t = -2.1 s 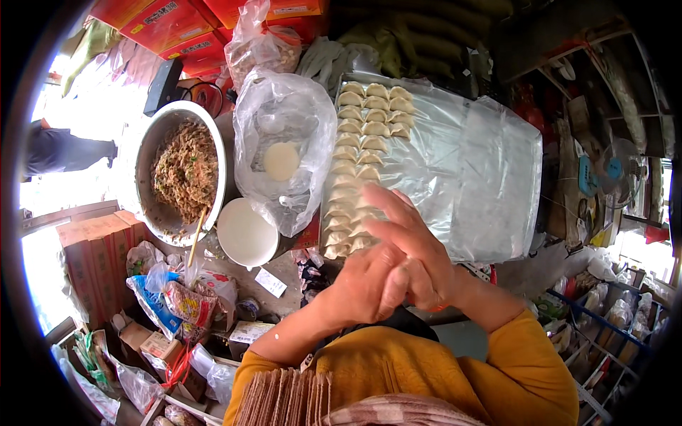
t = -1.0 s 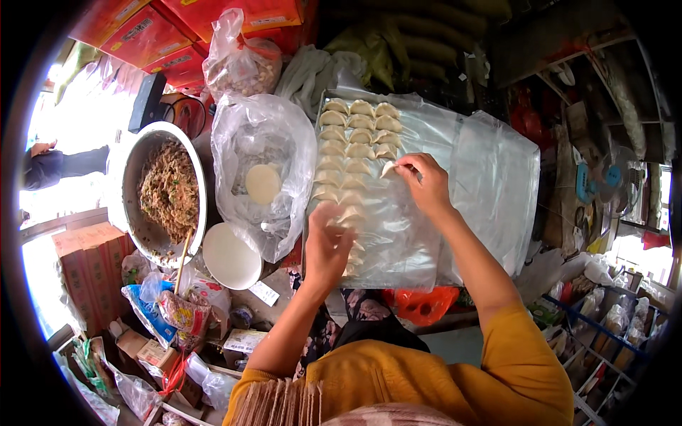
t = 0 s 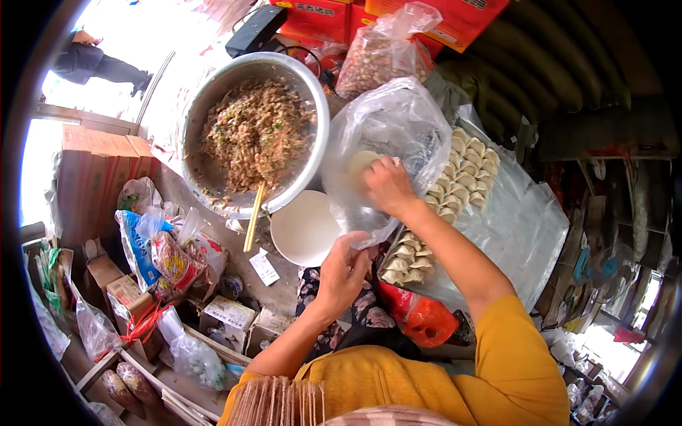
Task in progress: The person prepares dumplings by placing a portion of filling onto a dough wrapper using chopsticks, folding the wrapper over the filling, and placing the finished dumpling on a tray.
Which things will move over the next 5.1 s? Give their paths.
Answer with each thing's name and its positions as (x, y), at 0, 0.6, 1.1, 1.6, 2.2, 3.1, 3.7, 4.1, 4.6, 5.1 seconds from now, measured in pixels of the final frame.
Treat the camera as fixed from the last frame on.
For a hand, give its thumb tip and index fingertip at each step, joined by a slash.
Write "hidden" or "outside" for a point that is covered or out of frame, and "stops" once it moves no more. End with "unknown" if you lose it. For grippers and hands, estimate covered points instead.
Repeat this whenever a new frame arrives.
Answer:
wooden chopsticks: (255, 217) (255, 217) (255, 217) (252, 218) (245, 185) (224, 242) (215, 238) (255, 190) (253, 237) (268, 251)
dumpling wrapper: (363, 167) (380, 160) (309, 245) (296, 240) (209, 240) (202, 190) (202, 197) (201, 227) (230, 223) (228, 221)
left hand: (365, 256)/(364, 236) (354, 238)/(355, 222) (312, 286)/(312, 271) (302, 248)/(296, 239) (211, 238)/(207, 231) (178, 184)/(203, 169) (180, 190)/(202, 175) (187, 217)/(204, 209) (213, 210)/(231, 202) (210, 208)/(228, 202)
right hand: (367, 186)/(370, 180) (395, 151)/(389, 155) (321, 233)/(320, 231) (269, 230)/(254, 214) (240, 185)/(243, 180) (232, 250)/(221, 238) (221, 238)/(217, 233) (249, 189)/(254, 186) (256, 241)/(258, 233) (273, 263)/(271, 256)

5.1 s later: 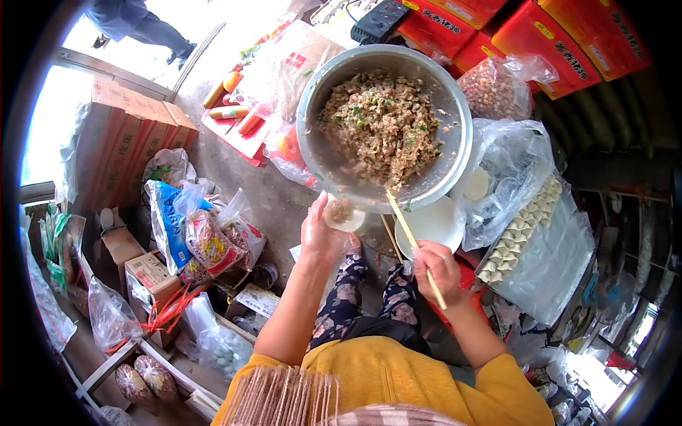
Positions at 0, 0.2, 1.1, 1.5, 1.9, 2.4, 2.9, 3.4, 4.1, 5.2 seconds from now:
wooden chopsticks: (415, 248) (379, 246) (369, 258) (394, 212) stops
dumpling wrapper: (343, 212) (338, 211) (330, 211) (318, 213) (402, 238) (475, 266) (521, 260) (547, 270) hidden (534, 226)
left hand: (320, 194)/(340, 191) (317, 191)/(336, 190) (306, 194)/(328, 192) (288, 193)/(316, 189) (374, 217)/(415, 211) (474, 280)/(484, 253) (523, 271)/(524, 247) (544, 282)/(545, 262) (556, 309)/(555, 302) (504, 264)/(508, 243)
right hand: (411, 260)/(415, 253) (376, 255)/(380, 246) (368, 268)/(368, 260) (385, 212)/(391, 209) (422, 257)/(419, 250) (473, 272)/(479, 256) (530, 273)/(537, 256) (553, 274)/(557, 253) (567, 300)/(563, 282) (538, 230)/(541, 228)

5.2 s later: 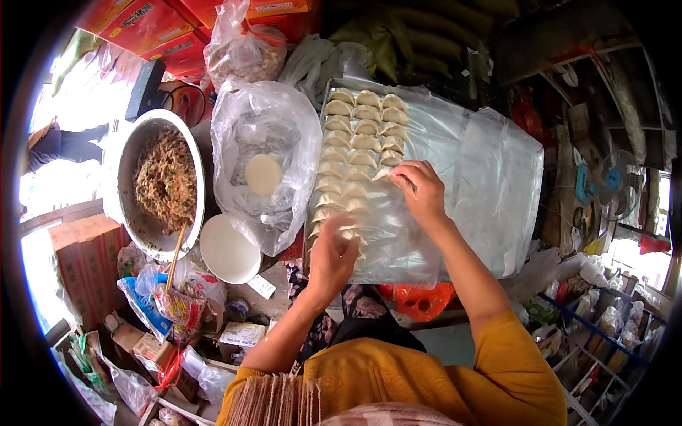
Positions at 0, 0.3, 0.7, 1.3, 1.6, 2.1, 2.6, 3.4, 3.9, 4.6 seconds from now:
wooden chopsticks: (176, 257) (176, 257) (176, 257) (176, 257) (176, 257) (176, 257) (176, 257) (184, 254) (143, 222) (169, 201)
dumpling wrapper: (263, 174) (263, 174) (263, 174) (265, 172) (266, 164) (268, 160) (239, 212) (213, 273) (159, 279) (143, 259)
left hand: (352, 245)/(344, 217) (343, 250)/(336, 231) (314, 257)/(308, 239) (277, 234)/(276, 219) (276, 175)/(283, 176) (277, 173)/(282, 174) (283, 258)/(285, 244) (223, 277)/(212, 272) (157, 283)/(157, 264) (133, 259)/(139, 242)
right hand: (395, 175)/(397, 171) (389, 178)/(388, 169) (276, 186)/(272, 186) (276, 166)/(280, 166) (278, 167)/(280, 167) (271, 157)/(281, 154) (247, 210)/(248, 208) (191, 256)/(180, 249) (139, 223)/(141, 215) (169, 185)/(172, 189)

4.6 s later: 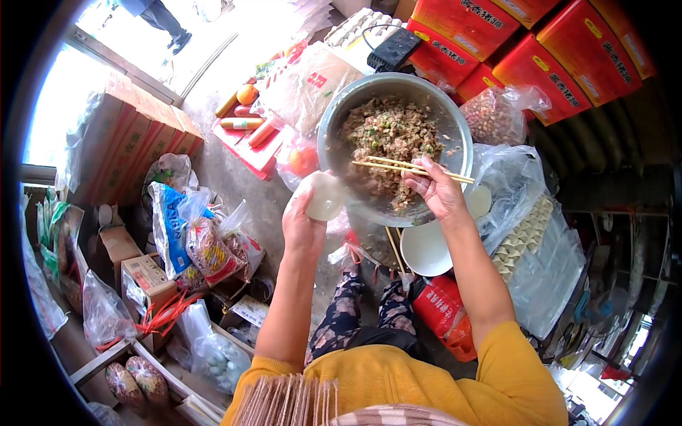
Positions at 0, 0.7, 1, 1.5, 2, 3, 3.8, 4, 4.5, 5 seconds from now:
wooden chopsticks: (412, 169) (401, 182) (423, 178) (401, 235) (422, 225) (408, 225) stops
dumpling wrapper: (322, 196) (317, 204) (323, 194) (367, 176) (363, 187) (393, 221) (451, 240) (471, 249) (542, 297) (537, 292)
left hand: (310, 187)/(319, 173) (304, 196)/(312, 184) (306, 186)/(316, 176) (337, 157)/(362, 156) (343, 169)/(362, 163) (401, 233)/(403, 202) (444, 247)/(442, 219) (464, 260)/(461, 235) (528, 305)/(531, 290) (544, 334)/(547, 326)
right hand: (426, 159)/(416, 161) (389, 175)/(385, 182) (429, 167)/(418, 171) (394, 241)/(393, 229) (416, 222)/(417, 214) (398, 223)/(399, 213) (441, 276)/(457, 191) (466, 253)/(472, 223) (535, 304)/(533, 271) (552, 327)/(554, 309)

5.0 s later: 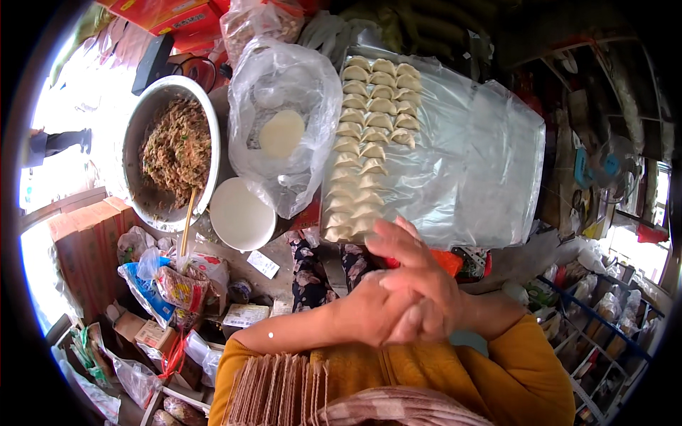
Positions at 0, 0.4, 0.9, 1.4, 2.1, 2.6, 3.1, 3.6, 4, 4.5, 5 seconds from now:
wooden chopsticks: (188, 223) (188, 223) (188, 223) (188, 223) (188, 223) (188, 223) (188, 223) (188, 223) (188, 223) (188, 223) (176, 202)
dumpling wrapper: (369, 234) (412, 212) (397, 151) (397, 152) (396, 155) (402, 151) (402, 165) stops
dumpling wrapper: (282, 133) (282, 133) (282, 133) (282, 133) (282, 133) (282, 133) (279, 134) (271, 158) (245, 199) (242, 241) (196, 252)
left hand: (413, 305)/(423, 287) (418, 226)/(418, 200) (354, 213)/(341, 189) (335, 232)/(328, 215) (325, 233)/(322, 218) (327, 236)/(324, 222) (311, 235)/(305, 223) (273, 185)/(274, 177) (253, 228)/(250, 220) (255, 230)/(246, 225) (212, 251)/(202, 244)
right hand: (399, 305)/(388, 272) (417, 219)/(416, 192) (404, 156)/(405, 148) (341, 135)/(339, 128) (407, 158)/(407, 151) (409, 154)/(409, 148) (290, 141)/(290, 138) (292, 135)/(287, 138) (261, 199)/(260, 193) (244, 236)/(230, 233) (174, 199)/(178, 195)

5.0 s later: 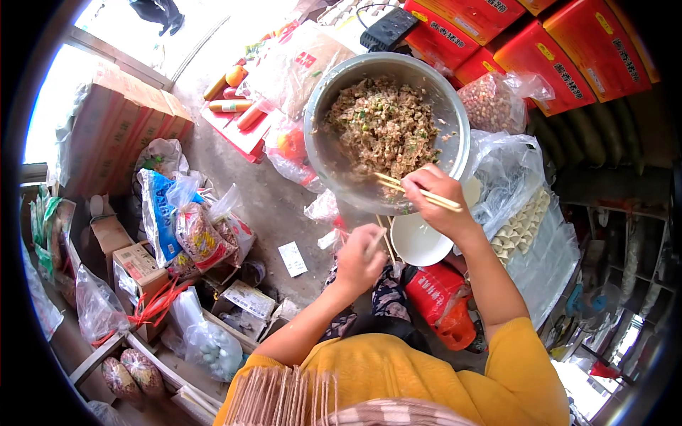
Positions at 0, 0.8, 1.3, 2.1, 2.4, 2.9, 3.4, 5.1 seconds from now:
wooden chopsticks: (418, 193) (421, 169) (394, 246) (380, 254) (403, 218) (427, 276) stops
dumpling wrapper: (374, 243) (322, 206) (337, 181) (348, 212) (333, 218) (365, 276) (396, 348) (530, 388)
left hand: (382, 248)/(377, 236) (302, 194)/(317, 185) (303, 169)/(338, 161) (326, 196)/(346, 191) (308, 200)/(333, 197) (353, 255)/(373, 233) (406, 326)/(430, 291) (526, 402)/(560, 344)
right hand: (407, 185)/(408, 184) (430, 156)/(419, 160) (389, 254)/(392, 248) (376, 266)/(375, 257) (393, 217)/(397, 212) (439, 299)/(430, 306) (415, 368)/(422, 364) (555, 400)/(576, 380)

